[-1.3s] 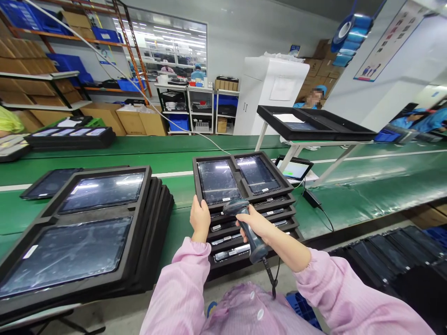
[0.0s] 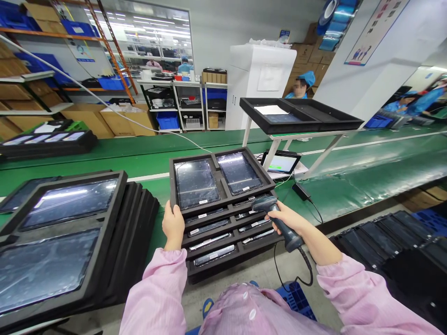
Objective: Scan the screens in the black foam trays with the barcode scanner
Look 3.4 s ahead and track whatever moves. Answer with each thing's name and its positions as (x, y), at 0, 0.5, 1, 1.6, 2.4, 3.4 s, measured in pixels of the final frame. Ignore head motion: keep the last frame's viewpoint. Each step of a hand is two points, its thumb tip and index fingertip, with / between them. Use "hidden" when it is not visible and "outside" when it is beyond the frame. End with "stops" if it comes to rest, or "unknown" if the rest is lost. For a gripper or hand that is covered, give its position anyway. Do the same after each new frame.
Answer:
handheld barcode scanner: (277, 218) (278, 226) (235, 249) (223, 255) (270, 247) (278, 256)
right hand: (268, 215)/(269, 207) (269, 221)/(271, 213) (225, 243)/(229, 232) (212, 254)/(216, 238) (259, 241)/(263, 232) (271, 253)/(268, 241)

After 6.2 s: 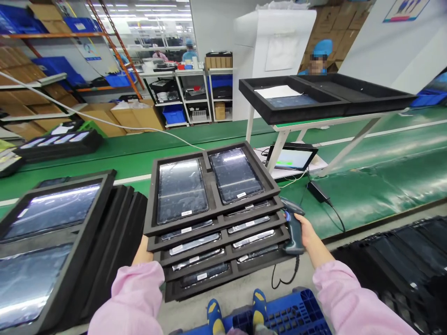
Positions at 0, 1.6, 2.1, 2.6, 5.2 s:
handheld barcode scanner: (294, 228) (286, 286) (285, 291) (267, 306) (289, 229)
left hand: (156, 229)/(158, 223) (165, 200)/(160, 190) (168, 200)/(163, 188) (168, 201)/(162, 188) (154, 203)/(150, 198)
right hand: (292, 215)/(282, 215) (276, 284)/(278, 276) (275, 287)/(276, 276) (257, 309)/(258, 294) (280, 181)/(280, 179)

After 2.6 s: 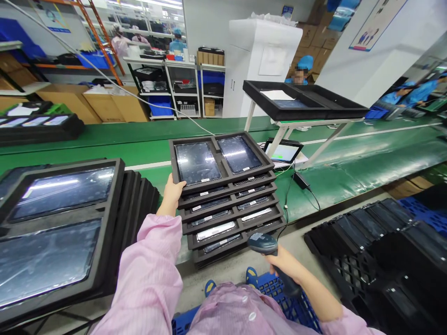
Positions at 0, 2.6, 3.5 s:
handheld barcode scanner: (272, 257) (281, 208) (281, 208)
stack of black foam trays with screens: (225, 191) (224, 199) (234, 198)
left hand: (185, 182)/(177, 172) (172, 183)/(166, 180) unknown
right hand: (266, 259)/(265, 250) (275, 169)/(274, 169) (267, 171)/(264, 170)

